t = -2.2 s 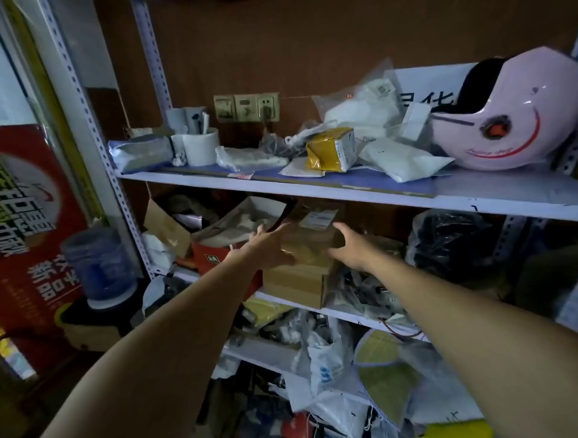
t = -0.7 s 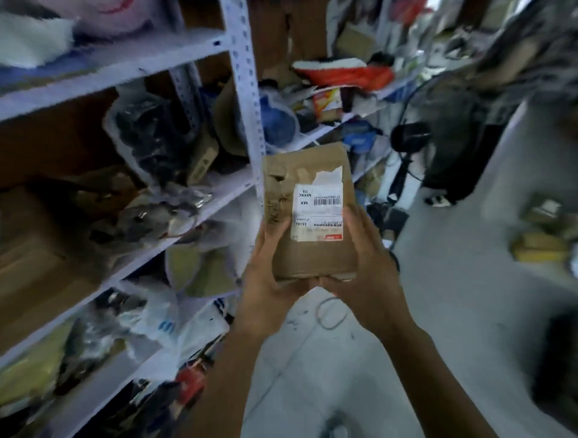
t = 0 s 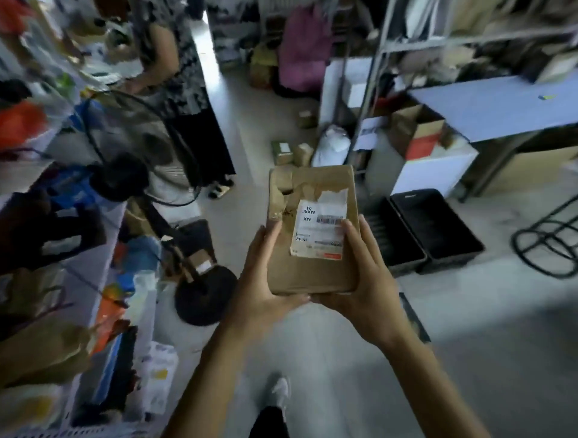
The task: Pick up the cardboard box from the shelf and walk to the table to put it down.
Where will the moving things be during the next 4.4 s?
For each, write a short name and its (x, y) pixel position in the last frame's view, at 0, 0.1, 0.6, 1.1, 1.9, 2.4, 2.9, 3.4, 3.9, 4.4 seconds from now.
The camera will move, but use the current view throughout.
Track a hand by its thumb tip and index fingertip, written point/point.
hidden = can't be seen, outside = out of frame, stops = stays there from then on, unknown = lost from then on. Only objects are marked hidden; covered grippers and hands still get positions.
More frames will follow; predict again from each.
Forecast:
small taped cardboard box with shipping label: (312, 229) (334, 215) (520, 215) outside outside outside outside outside (548, 81) (537, 98)
left hand: (322, 295)/(281, 217) (341, 269)/(306, 197) (476, 247)/(505, 187) outside outside outside outside outside outside/(561, 66) (576, 91)/(553, 85)
right hand: (306, 298)/(343, 214) (323, 267)/(367, 197) (470, 242)/(566, 217) outside outside outside outside outside outside/(571, 63) (573, 97)/(561, 82)

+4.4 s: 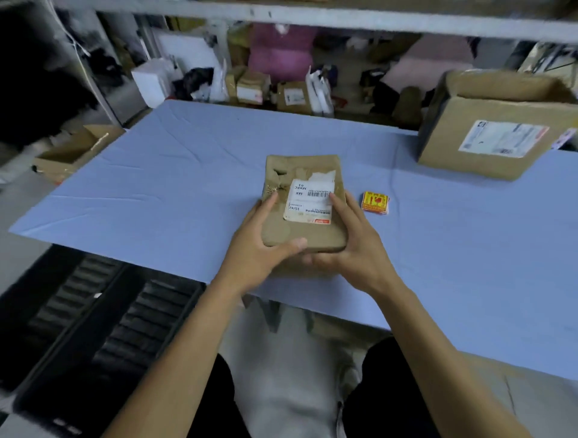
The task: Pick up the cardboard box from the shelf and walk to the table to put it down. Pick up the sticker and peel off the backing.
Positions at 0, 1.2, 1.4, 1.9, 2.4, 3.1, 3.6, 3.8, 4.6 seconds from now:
small taped cardboard box with shipping label: (304, 210) (307, 210) (306, 213) (303, 212) (290, 189) (286, 173) (290, 166) stops
left hand: (308, 240)/(278, 189) (326, 258)/(306, 212) (298, 250)/(295, 218) (319, 256)/(312, 220) (257, 195)/(261, 175) (279, 200)/(257, 170) (371, 220)/(364, 196) (372, 210)/(367, 185) (370, 195)/(369, 201)
right hand: (303, 258)/(327, 190) (327, 220)/(323, 194) (324, 209)/(322, 184) (326, 209)/(332, 190) (313, 218)/(323, 183) (331, 206)/(340, 170) (388, 217)/(400, 195) (386, 210)/(397, 191) (388, 203)/(384, 197)

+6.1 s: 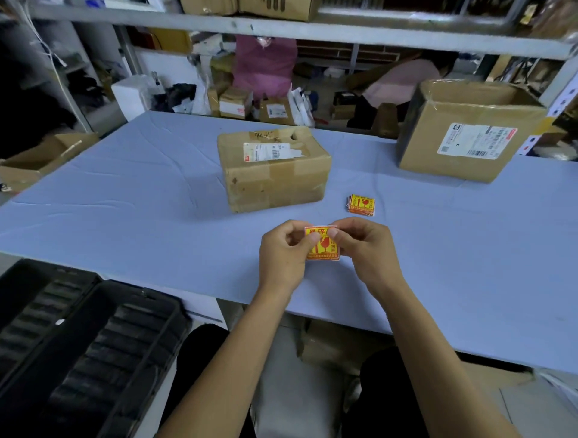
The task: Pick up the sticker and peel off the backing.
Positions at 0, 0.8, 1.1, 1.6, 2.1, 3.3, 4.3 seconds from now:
yellow and red fragile sticker: (322, 243) (371, 191) (334, 199) (306, 210) (306, 211) (310, 220) (317, 223)
left hand: (317, 233)/(314, 233) (363, 184)/(361, 186) (333, 195)/(331, 197) (318, 207)/(316, 208) (319, 209)/(310, 197) (319, 211)/(319, 208) (317, 215)/(322, 210)
right hand: (332, 231)/(329, 232) (379, 187)/(378, 191) (350, 196)/(344, 197) (324, 210)/(318, 211) (325, 211)/(319, 214) (325, 217)/(325, 217) (325, 217)/(325, 215)

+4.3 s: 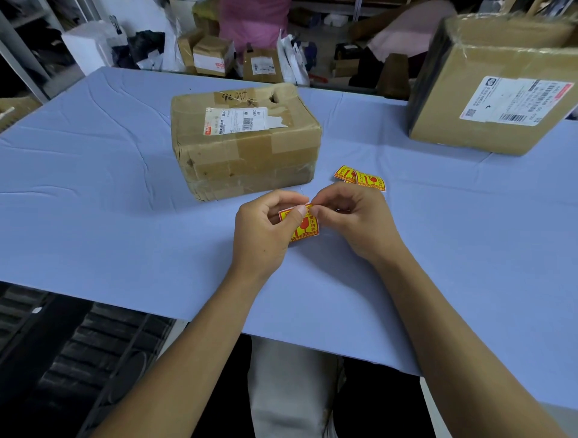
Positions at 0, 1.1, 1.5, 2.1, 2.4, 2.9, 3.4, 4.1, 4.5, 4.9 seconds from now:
yellow and red fragile sticker: (300, 223) (305, 229) (301, 234) (297, 239) (300, 237) (297, 243) (298, 242) (306, 240) stops
left hand: (302, 207)/(309, 201) (303, 207)/(305, 207) (303, 208)/(305, 215) (303, 215)/(302, 223) (305, 214)/(302, 225) (302, 222)/(298, 224) (297, 223)/(295, 222) (299, 219)/(300, 222) (298, 217)/(302, 220) (298, 215)/(298, 213)
right hand: (313, 209)/(312, 207) (313, 212)/(311, 210) (310, 215)/(308, 209) (309, 219)/(307, 216) (310, 217)/(309, 215) (308, 222)/(307, 220) (307, 223)/(306, 217) (308, 220)/(309, 215) (305, 221)/(304, 213) (306, 218)/(303, 215)

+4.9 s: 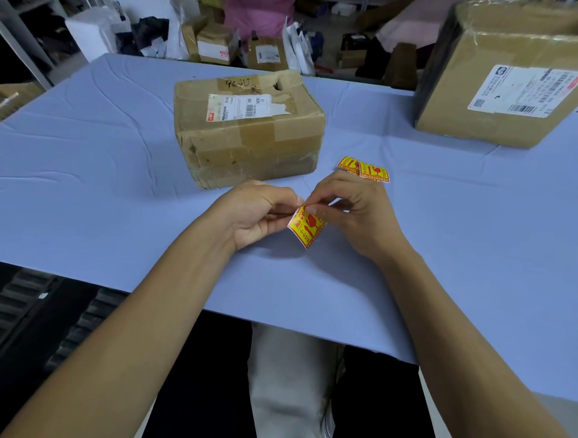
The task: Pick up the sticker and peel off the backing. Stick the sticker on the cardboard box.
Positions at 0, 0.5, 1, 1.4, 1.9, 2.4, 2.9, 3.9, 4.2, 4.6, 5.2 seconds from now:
yellow and red fragile sticker: (307, 226) (303, 222) (306, 221) (305, 227) (330, 225) (298, 208) (304, 159) (283, 168) stops
left hand: (300, 203)/(300, 201) (302, 201)/(306, 208) (300, 197)/(305, 208) (300, 202)/(301, 211) (298, 209)/(301, 214) (281, 198)/(279, 192) (291, 148)/(284, 145) (272, 151)/(267, 150) (270, 152)/(265, 151) (272, 151)/(266, 150) (269, 146)/(262, 147)
right hand: (308, 207)/(305, 204) (310, 209)/(312, 204) (310, 208)/(312, 199) (310, 210)/(314, 211) (346, 211)/(347, 218) (312, 191)/(311, 200) (313, 146)/(315, 144) (296, 156)/(295, 158) (291, 156)/(296, 161) (291, 153)/(298, 162) (289, 155)/(296, 133)

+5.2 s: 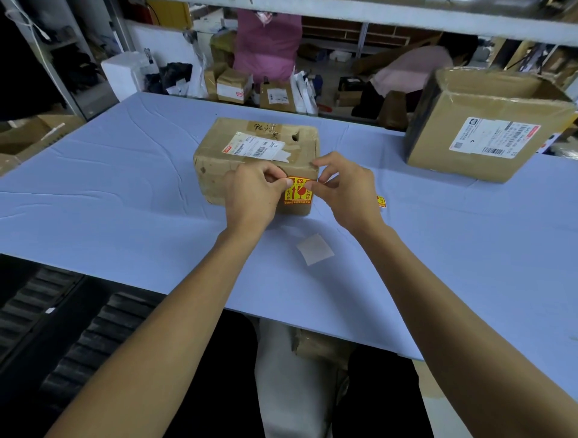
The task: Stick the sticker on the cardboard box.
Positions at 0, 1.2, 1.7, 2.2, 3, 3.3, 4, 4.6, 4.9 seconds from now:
small taped cardboard box with shipping label: (257, 163) (257, 167) (256, 167) (257, 167) (257, 166) (257, 167) (256, 166) (255, 175) (255, 175)
left hand: (290, 175)/(284, 176) (296, 184)/(271, 161) (296, 189)/(271, 161) (293, 195)/(269, 158) (300, 194)/(271, 161) (292, 181)/(273, 159) (281, 172)/(274, 159) (239, 178)/(252, 173) (265, 217)/(267, 204)
right hand: (305, 182)/(312, 165) (305, 183)/(314, 170) (302, 182)/(316, 172) (306, 198)/(314, 168) (296, 200)/(312, 170) (311, 177)/(317, 177) (313, 170)/(313, 177) (333, 189)/(331, 181) (339, 222)/(343, 209)

